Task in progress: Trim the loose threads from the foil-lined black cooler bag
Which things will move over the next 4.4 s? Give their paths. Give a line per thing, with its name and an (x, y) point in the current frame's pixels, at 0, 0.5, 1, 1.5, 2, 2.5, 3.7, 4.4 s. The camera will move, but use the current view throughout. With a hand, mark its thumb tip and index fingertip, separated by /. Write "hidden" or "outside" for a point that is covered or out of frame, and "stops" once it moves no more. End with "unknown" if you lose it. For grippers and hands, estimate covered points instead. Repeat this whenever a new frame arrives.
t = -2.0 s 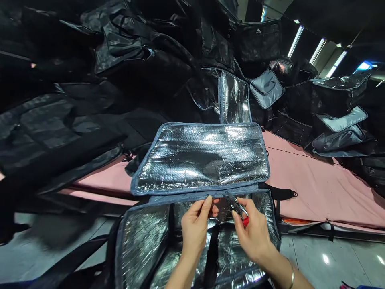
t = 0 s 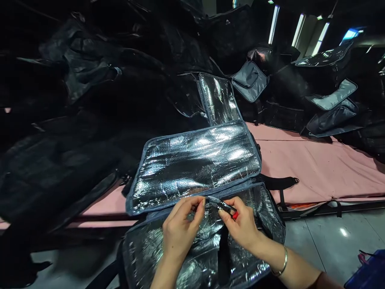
foil-lined black cooler bag: (202, 206) (203, 208) (204, 207) (199, 215) (203, 207) stops
red and black thread snips: (226, 207) (233, 209) (232, 207) (245, 195) (235, 178) (226, 179) (215, 179) (229, 180)
left hand: (204, 204)/(205, 202) (194, 211)/(194, 209) (204, 199)/(205, 200) (210, 222)/(211, 223) (206, 190)/(206, 194) (207, 187)/(205, 195) (205, 188)/(205, 196) (212, 198)/(211, 193)
right hand: (221, 213)/(222, 208) (226, 213)/(228, 209) (228, 211)/(229, 209) (248, 200)/(242, 193) (233, 181)/(232, 181) (226, 181)/(225, 179) (218, 182)/(216, 178) (231, 181)/(231, 176)

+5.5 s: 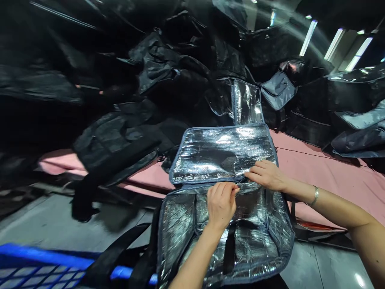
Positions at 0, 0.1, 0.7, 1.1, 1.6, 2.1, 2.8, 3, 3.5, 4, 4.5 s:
foil-lined black cooler bag: (226, 199) (228, 201) (229, 206) (243, 208) (237, 206) (234, 201) (231, 203) (231, 203) (221, 207) (236, 189) (235, 193)
red and black thread snips: (248, 178) (251, 179) (230, 192) (207, 196) (202, 199) (197, 194) (192, 194) (181, 202) (216, 190) (289, 211) (283, 213)
left hand: (236, 190)/(237, 192) (236, 195)/(236, 200) (167, 221)/(168, 215) (198, 224)/(200, 216) (190, 222)/(192, 215) (178, 202)/(183, 196) (172, 207)/(175, 206) (175, 207)/(176, 206) (132, 248)/(137, 249) outside outside
right hand: (249, 177)/(248, 177) (249, 179)/(248, 176) (232, 196)/(227, 192) (200, 200)/(202, 202) (197, 198)/(195, 203) (195, 197)/(189, 197) (192, 198)/(193, 190) (182, 207)/(187, 202) (207, 198)/(212, 189) (285, 212)/(284, 207) (281, 208)/(280, 209)

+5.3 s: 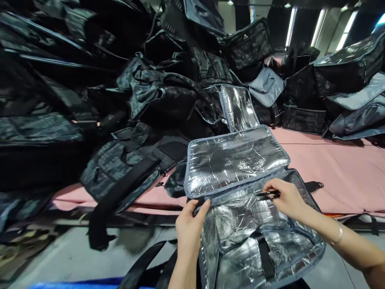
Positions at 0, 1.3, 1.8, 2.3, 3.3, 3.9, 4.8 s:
foil-lined black cooler bag: (248, 205) (248, 214) (250, 211) (250, 212) (243, 212) stops
red and black thread snips: (270, 193) (230, 200) (231, 186) (227, 187) (228, 189) (224, 191) (228, 191)
left hand: (210, 200)/(204, 203) (206, 209)/(201, 227) (213, 212)/(208, 207) (214, 205)/(213, 203) (207, 211)/(209, 211) (201, 215)/(203, 213) (195, 208)/(195, 204)
right hand: (274, 195)/(264, 193) (231, 200)/(226, 199) (229, 194)/(229, 195) (224, 194)/(228, 195) (219, 195)/(223, 196) (220, 187)/(222, 191) (224, 192)/(226, 189)

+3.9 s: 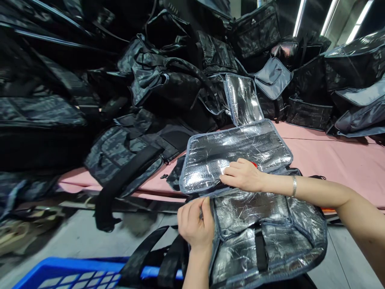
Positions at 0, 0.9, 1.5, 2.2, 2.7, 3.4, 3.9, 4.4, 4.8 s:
foil-lined black cooler bag: (247, 202) (247, 201) (247, 201) (242, 196) (241, 192) (242, 197) stops
red and black thread snips: (229, 180) (232, 180) (232, 185) (257, 174) (278, 192) (280, 190) (269, 199) stops
left hand: (206, 201)/(208, 200) (201, 195)/(200, 191) (204, 196)/(207, 196) (216, 189)/(218, 186) (237, 195)/(244, 195) (252, 205)/(251, 202) (254, 196)/(252, 199) stops
right hand: (226, 175)/(226, 180) (229, 181)/(230, 178) (225, 188)/(227, 185) (251, 178)/(251, 176) (265, 190)/(262, 191) (268, 188)/(274, 198) (268, 202)/(267, 198) (268, 206)/(271, 202) (268, 205)/(270, 201)

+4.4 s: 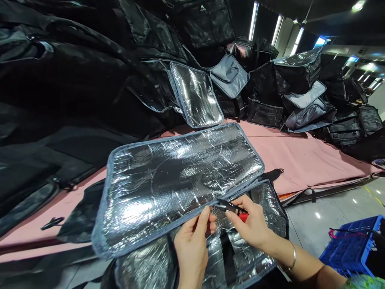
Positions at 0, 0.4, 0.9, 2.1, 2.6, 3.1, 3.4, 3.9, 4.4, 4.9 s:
foil-lined black cooler bag: (194, 217) (194, 217) (194, 215) (192, 208) (191, 209) (191, 207) (190, 204) (191, 207) (193, 207) (194, 210)
red and black thread snips: (233, 209) (231, 208) (232, 208) (221, 199) (222, 202) (218, 202) (221, 201) (239, 188) (214, 178) (218, 182)
left hand: (211, 210)/(211, 213) (211, 210)/(211, 212) (211, 210)/(210, 213) (206, 194)/(207, 192) (203, 197)/(205, 196) (201, 197)/(202, 196) (203, 204)/(204, 206) (189, 199)/(195, 195) (186, 191)/(191, 194) (188, 193)/(193, 196)
right hand: (229, 215)/(233, 210) (229, 214)/(232, 209) (227, 213)/(231, 212) (218, 207)/(225, 203) (220, 206)/(223, 204) (213, 209)/(218, 204) (216, 206)/(221, 206) (235, 195)/(231, 189) (216, 182)/(209, 186) (219, 184)/(212, 188)

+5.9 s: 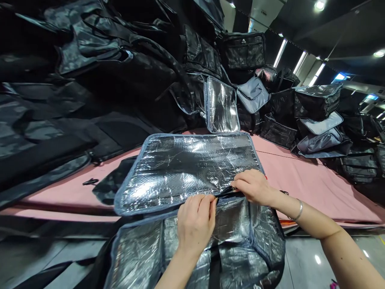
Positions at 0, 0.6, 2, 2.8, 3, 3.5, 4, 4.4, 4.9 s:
red and black thread snips: (232, 189) (228, 190) (224, 191) (212, 187) (212, 188) (225, 181) (225, 182) (224, 182) (225, 189)
left hand: (214, 201)/(214, 201) (206, 207)/(209, 209) (197, 190)/(199, 196) (198, 191)/(199, 196) (197, 190)/(197, 196) (198, 190)/(197, 194) (208, 198)/(207, 196) stops
right hand: (234, 187)/(233, 187) (231, 186)/(230, 190) (223, 192)/(223, 197) (220, 184)/(215, 184) (219, 183)/(216, 184) (223, 189)/(220, 180) (225, 186)/(224, 188) (222, 187)/(223, 185) (230, 185)/(227, 186)

